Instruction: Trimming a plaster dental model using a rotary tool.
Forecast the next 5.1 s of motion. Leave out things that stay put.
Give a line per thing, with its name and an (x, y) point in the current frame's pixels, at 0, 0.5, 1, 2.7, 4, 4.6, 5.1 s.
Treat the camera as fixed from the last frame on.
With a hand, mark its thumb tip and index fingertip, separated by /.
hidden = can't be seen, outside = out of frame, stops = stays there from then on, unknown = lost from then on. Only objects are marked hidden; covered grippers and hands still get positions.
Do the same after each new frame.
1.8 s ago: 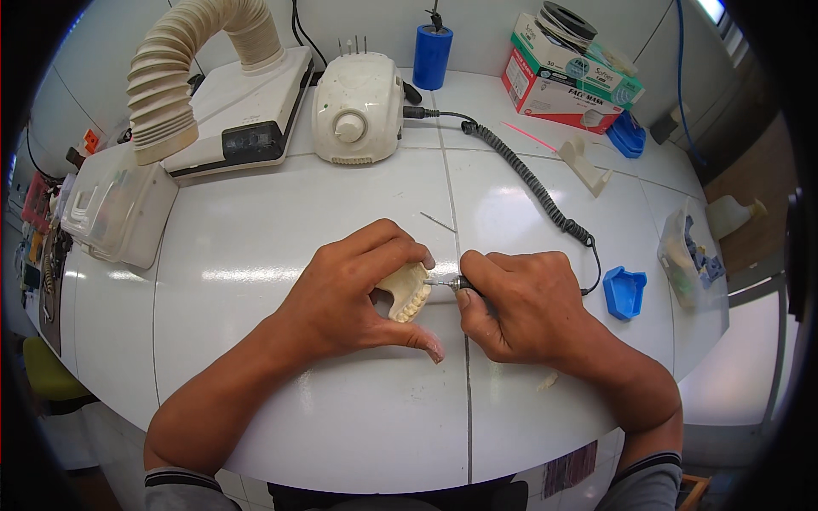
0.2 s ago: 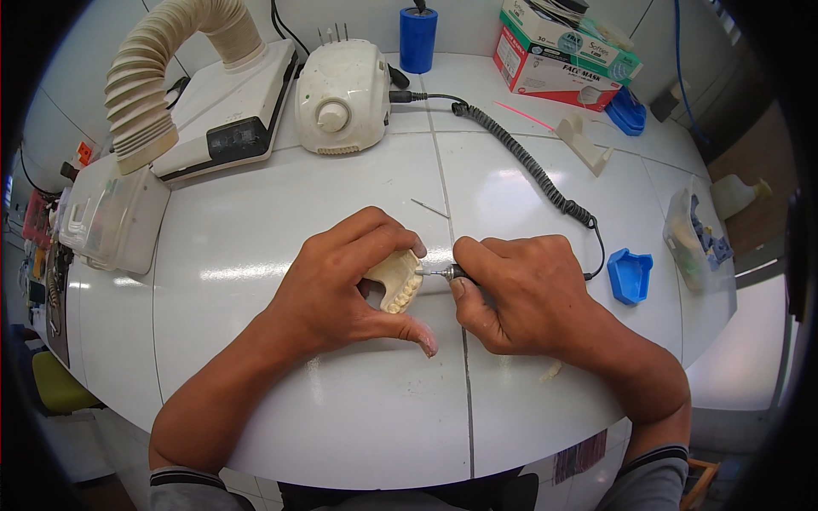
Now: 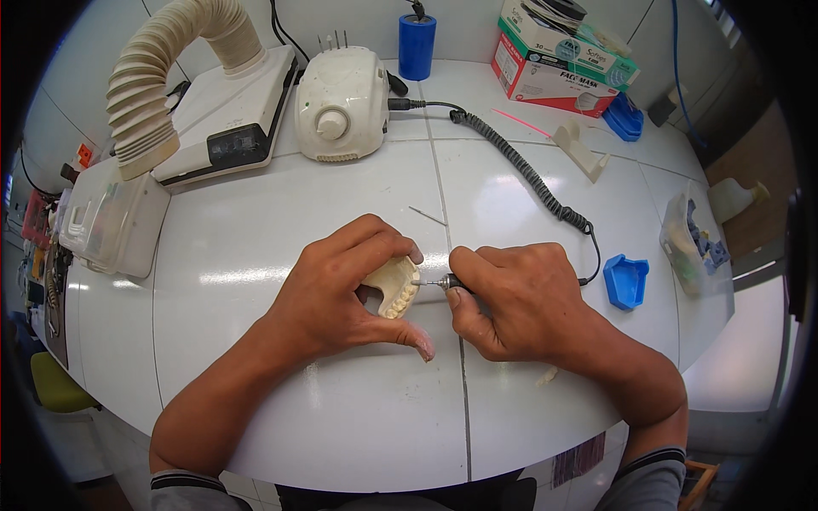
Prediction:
cream plaster dental model: (394, 285) (395, 284) (393, 284) (394, 287) (385, 270) (392, 291) (393, 298)
corded rotary handpiece: (459, 282) (459, 279) hidden (458, 279) (460, 250) (458, 286) (456, 288)
left hand: (426, 364)/(410, 262) (425, 364)/(411, 259) (428, 365)/(405, 261) (420, 370)/(407, 264) (410, 339)/(401, 241) (416, 361)/(407, 268) (422, 370)/(407, 274)

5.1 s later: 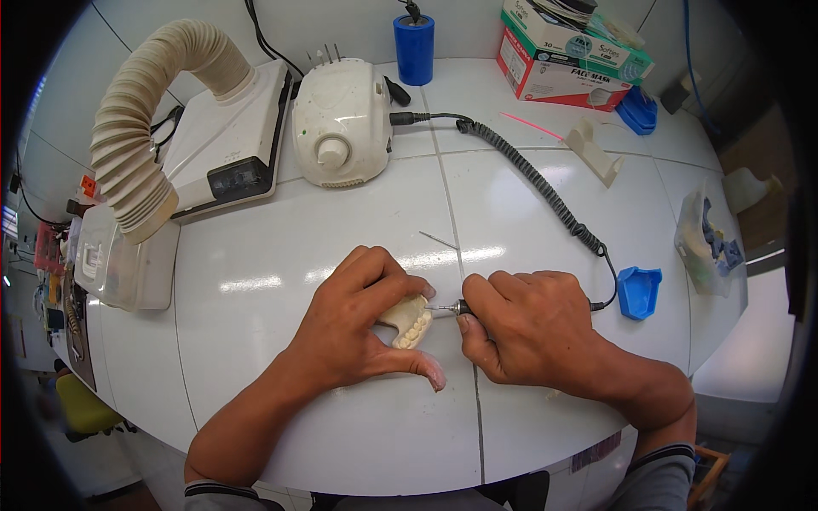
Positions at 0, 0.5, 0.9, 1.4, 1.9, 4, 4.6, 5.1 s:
cream plaster dental model: (408, 321) (410, 319) (409, 320) (410, 319) (410, 319) (409, 319) (394, 270) (399, 270)
corded rotary handpiece: (469, 308) (467, 311) (467, 311) (468, 308) (468, 308) (477, 302) (500, 221) (498, 218)
right hand: (467, 316)/(491, 311) (464, 318)/(489, 313) (463, 319)/(489, 313) (466, 317)/(490, 312) (466, 315)/(491, 311) (473, 312)/(495, 307) (488, 233)/(508, 229) (488, 226)/(508, 224)

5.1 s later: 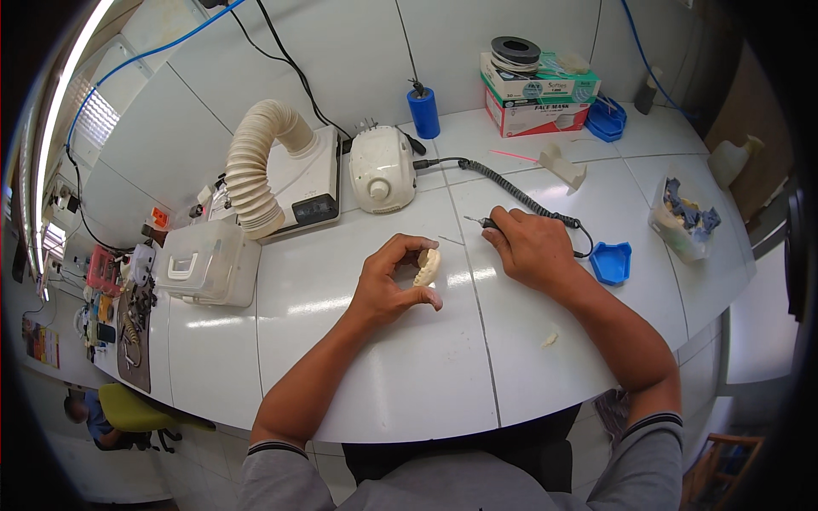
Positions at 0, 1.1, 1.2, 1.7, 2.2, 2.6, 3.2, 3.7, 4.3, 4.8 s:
cream plaster dental model: (427, 266) (428, 272) (429, 277) (429, 284) stops
corded rotary handpiece: (493, 225) (492, 230) (492, 235) (472, 276) stops
left hand: (446, 307)/(430, 248) (444, 291)/(434, 250) (448, 297)/(432, 256) (449, 297)/(426, 270) (446, 292)/(421, 271) stops
right hand: (486, 230)/(502, 229) (484, 239)/(500, 233) (484, 244)/(501, 238) (473, 282)/(481, 273) (475, 286)/(483, 276) stops

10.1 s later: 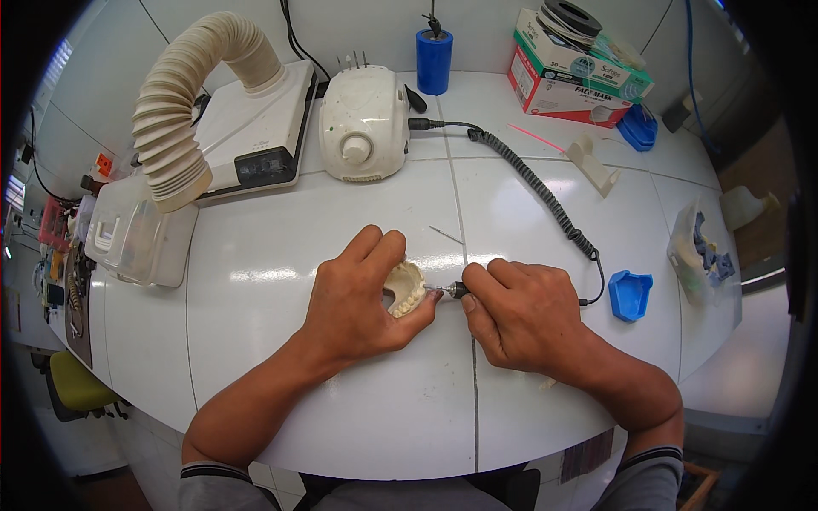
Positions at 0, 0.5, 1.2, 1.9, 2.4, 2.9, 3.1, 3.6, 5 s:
cream plaster dental model: (405, 289) (404, 288) (404, 288) (406, 289) (406, 289) (406, 289) (406, 289) (408, 289) (393, 268)
corded rotary handpiece: (465, 290) (465, 289) (463, 290) (462, 290) (465, 290) (463, 289) (464, 290) (463, 290) (481, 249)
right hand: (467, 300)/(476, 290) (467, 300)/(477, 290) (467, 300)/(477, 290) (465, 300)/(475, 289) (467, 300)/(476, 290) (467, 299)/(476, 290) (467, 299)/(477, 292) (466, 299)/(476, 291) (484, 255)/(497, 256)

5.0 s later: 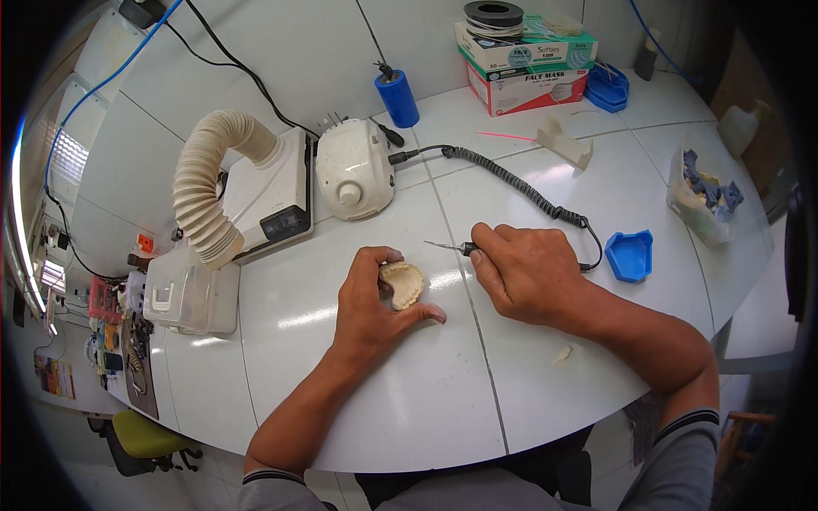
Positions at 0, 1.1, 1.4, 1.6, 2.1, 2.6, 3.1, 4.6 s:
cream plaster dental model: (404, 284) (412, 283) (407, 278) (406, 275) (413, 278) (417, 278) (421, 284) (435, 305)
corded rotary handpiece: (474, 250) (474, 252) (475, 253) (476, 253) (477, 253) (489, 317) (483, 330) (499, 327)
left hand: (449, 322)/(405, 254) (446, 323)/(414, 253) (442, 317)/(411, 253) (442, 313)/(410, 251) (443, 313)/(420, 250) (444, 310)/(420, 252) (444, 304)/(425, 260) (448, 335)/(445, 275)
right hand: (477, 255)/(492, 254) (476, 258)/(490, 256) (476, 260)/(491, 257) (478, 259)/(492, 256) (479, 259)/(493, 256) (483, 307)/(451, 285) (487, 326)/(426, 300) (471, 312)/(454, 292)

